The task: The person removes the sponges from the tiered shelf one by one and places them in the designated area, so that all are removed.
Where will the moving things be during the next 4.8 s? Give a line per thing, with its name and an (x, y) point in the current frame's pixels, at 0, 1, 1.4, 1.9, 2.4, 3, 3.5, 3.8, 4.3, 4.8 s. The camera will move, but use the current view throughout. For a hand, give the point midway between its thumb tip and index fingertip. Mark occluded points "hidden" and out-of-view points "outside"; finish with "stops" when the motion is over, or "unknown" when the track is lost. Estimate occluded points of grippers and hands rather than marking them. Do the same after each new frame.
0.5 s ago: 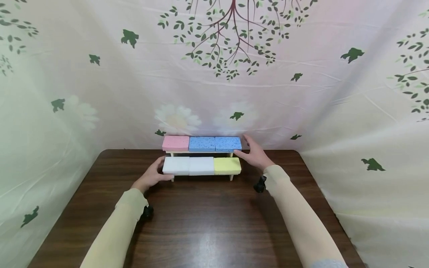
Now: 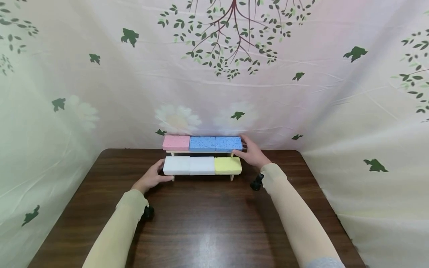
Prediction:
blue sponge: (229, 144) (232, 143) (238, 143) (248, 144) (255, 146) (259, 154) (256, 160) (255, 165) (254, 167) (253, 168)
right hand: (239, 142) (243, 143) (249, 143) (261, 144) (268, 145) (272, 155) (269, 162) (266, 165) (265, 167) (265, 168)

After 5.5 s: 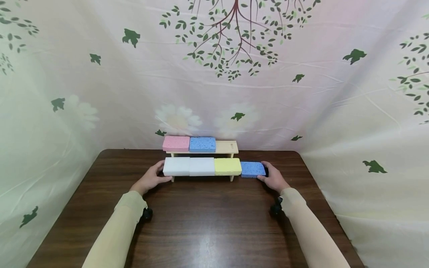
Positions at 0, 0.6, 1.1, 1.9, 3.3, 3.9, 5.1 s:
right hand: (264, 170) (265, 168) (260, 157) (241, 149) (217, 144) (213, 143) (216, 143)

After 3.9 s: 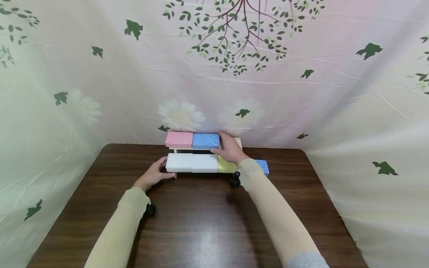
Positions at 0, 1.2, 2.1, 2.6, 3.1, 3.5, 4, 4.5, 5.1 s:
blue sponge: (206, 141) (209, 140) (218, 141) (224, 142) (229, 144) (234, 145) (241, 146) (248, 145) (256, 146)
right hand: (216, 140) (220, 140) (229, 140) (235, 142) (241, 144) (246, 145) (254, 147) (260, 146) (269, 148)

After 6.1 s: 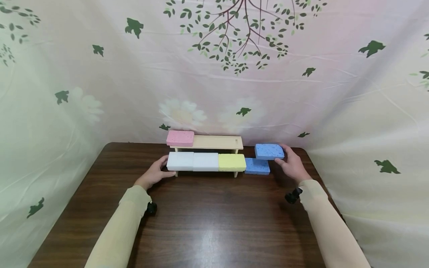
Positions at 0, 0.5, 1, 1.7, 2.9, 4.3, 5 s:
blue sponge: (269, 151) (278, 156) (284, 160) (284, 166) stops
right hand: (283, 152) (292, 157) (298, 161) (298, 166) (297, 170) (295, 161) (276, 154)

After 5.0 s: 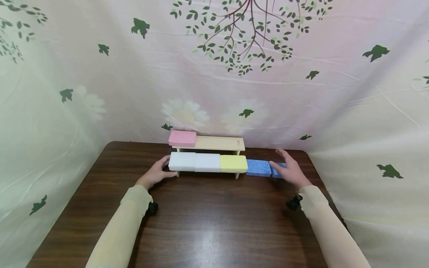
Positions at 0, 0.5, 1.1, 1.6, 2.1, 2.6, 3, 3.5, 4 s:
right hand: (278, 156) (266, 152) (252, 149) (239, 147) (224, 146) (212, 144) (203, 142) (196, 140) (191, 140)

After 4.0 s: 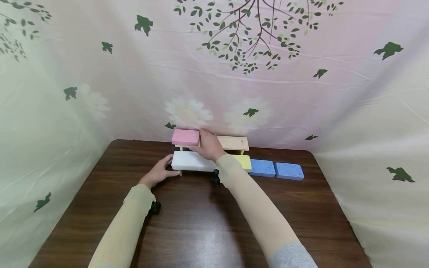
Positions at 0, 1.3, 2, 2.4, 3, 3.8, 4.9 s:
pink sponge: (186, 137) (189, 137) (195, 136) (203, 137) (214, 140) (230, 145) (250, 160)
right hand: (194, 139) (199, 137) (205, 136) (213, 138) (224, 143) (241, 149) (263, 163)

